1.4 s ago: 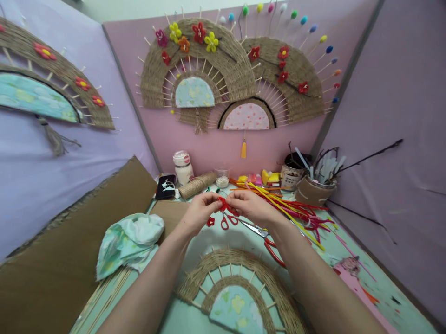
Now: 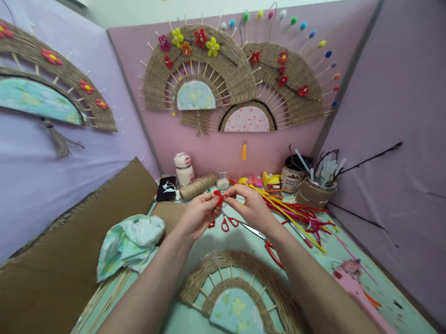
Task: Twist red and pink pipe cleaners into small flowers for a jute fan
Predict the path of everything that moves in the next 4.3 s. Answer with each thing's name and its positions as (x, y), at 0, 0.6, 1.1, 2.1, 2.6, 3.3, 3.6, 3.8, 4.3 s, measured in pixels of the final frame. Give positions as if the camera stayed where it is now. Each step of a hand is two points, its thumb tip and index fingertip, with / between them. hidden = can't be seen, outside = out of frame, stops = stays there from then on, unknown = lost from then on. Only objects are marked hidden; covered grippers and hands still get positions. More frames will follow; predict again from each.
right hand: (225, 198)/(224, 200) (229, 193)/(228, 191) (229, 197)/(231, 202) (231, 189)/(225, 196) (229, 200)/(228, 203) (227, 194)/(224, 194) (224, 196)/(221, 195) (222, 199)/(220, 197) (225, 200)/(220, 201)

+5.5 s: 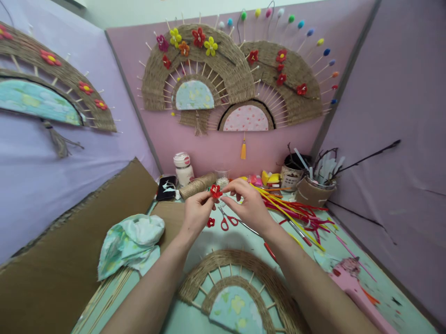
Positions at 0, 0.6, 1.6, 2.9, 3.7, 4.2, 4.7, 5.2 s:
red pipe cleaner flower with white center: (215, 192) (219, 194) (216, 193) (225, 204) (227, 213) (222, 196) (221, 194) (220, 192)
left hand: (216, 197)/(220, 200) (219, 201)/(223, 210) (216, 196)/(219, 201) (223, 206)/(226, 212) (219, 212)/(230, 218) (222, 200)/(224, 208) (221, 197)/(224, 202) (222, 194)/(225, 200)
right hand: (223, 196)/(222, 194) (223, 196)/(221, 200) (228, 195)/(224, 189) (228, 196)/(227, 202) (228, 204)/(228, 210) (232, 189)/(228, 194) (224, 196)/(227, 203) (225, 193)/(226, 200)

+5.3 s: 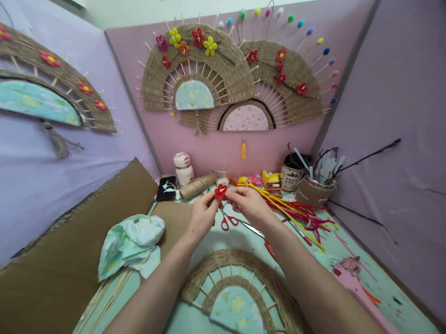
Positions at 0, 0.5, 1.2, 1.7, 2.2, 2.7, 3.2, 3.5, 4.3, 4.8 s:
red pipe cleaner flower with white center: (221, 192) (221, 200) (221, 193) (222, 203) (219, 197) (220, 198) (220, 199) (220, 200) (222, 204) (222, 200)
left hand: (223, 195)/(226, 198) (221, 193)/(224, 196) (217, 192)/(221, 191) (222, 205)/(226, 205) (219, 197)/(217, 187) (221, 198)/(222, 193) (223, 201)/(223, 196) (223, 201)/(223, 197) (224, 205)/(226, 201) (224, 202)/(227, 196)
right hand: (226, 192)/(228, 199) (227, 198)/(228, 205) (221, 198)/(223, 206) (226, 208)/(231, 214) (224, 197)/(227, 206) (226, 198)/(226, 204) (225, 199)/(226, 207) (223, 200)/(225, 208) (225, 196)/(225, 203) (226, 191)/(225, 198)

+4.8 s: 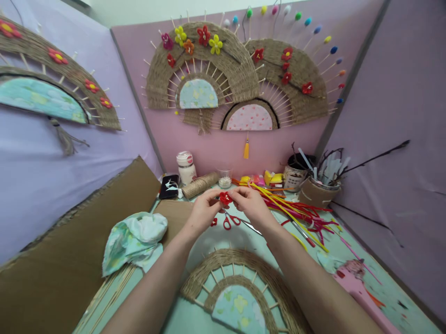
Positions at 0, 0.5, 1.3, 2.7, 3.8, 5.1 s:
red pipe cleaner flower with white center: (225, 199) (224, 196) (223, 198) (227, 206) (231, 212) (221, 193)
left hand: (227, 201)/(230, 196) (228, 197)/(224, 192) (225, 199)/(224, 207) (223, 207)/(227, 215) (228, 212)/(232, 218) (228, 196)/(228, 199)
right hand: (229, 190)/(229, 197) (228, 189)/(230, 197) (228, 192)/(229, 198) (229, 197)/(232, 204) (228, 201)/(228, 206) (231, 189)/(226, 188)

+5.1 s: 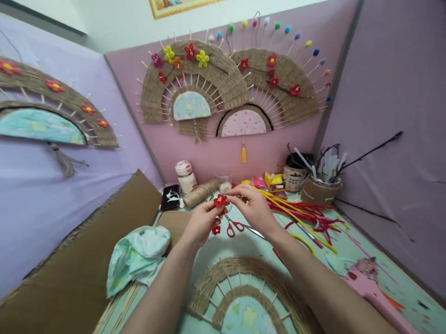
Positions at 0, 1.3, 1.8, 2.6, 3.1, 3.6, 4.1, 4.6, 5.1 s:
red pipe cleaner flower with white center: (220, 201) (218, 199) (219, 200) (217, 195) (221, 195) (222, 200) (220, 200) (197, 229) (202, 254)
left hand: (228, 204)/(228, 206) (221, 203)/(224, 208) (222, 203)/(225, 209) (224, 199)/(227, 196) (220, 204)/(222, 196) (218, 203)/(220, 198) (219, 204)/(219, 198) (197, 233)/(196, 227) (203, 259)/(200, 250)
right hand: (230, 196)/(225, 195) (229, 205)/(220, 197) (228, 205)/(221, 197) (232, 201)/(226, 202) (230, 204)/(230, 209) (232, 208)/(233, 213) (241, 202)/(238, 201) (256, 196)/(254, 196) (236, 230)/(236, 222)

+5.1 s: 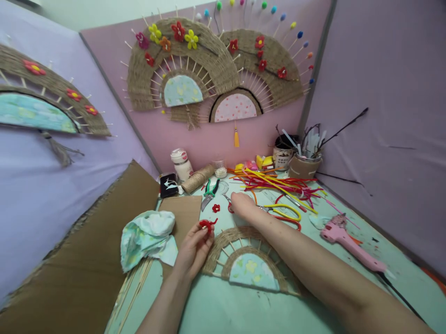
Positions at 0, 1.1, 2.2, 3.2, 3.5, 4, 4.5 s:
red pipe cleaner flower with white center: (206, 225) (221, 235) (224, 244) (224, 245) (225, 245) (227, 248) (229, 248)
small red-handled scissors: (229, 203) (241, 247) (244, 252) (243, 256) (243, 255) (244, 253) (246, 258)
left hand: (208, 229)/(204, 223) (220, 235)/(219, 233) (223, 240)/(224, 242) (224, 241)/(225, 242) (225, 242)/(225, 243) (226, 244)/(227, 246) (228, 247)/(230, 249)
right hand: (233, 206)/(232, 200) (240, 264)/(239, 253) (241, 267)/(239, 260) (241, 272)/(242, 264) (242, 272)/(240, 264) (240, 268)/(243, 264) (241, 274)/(242, 272)

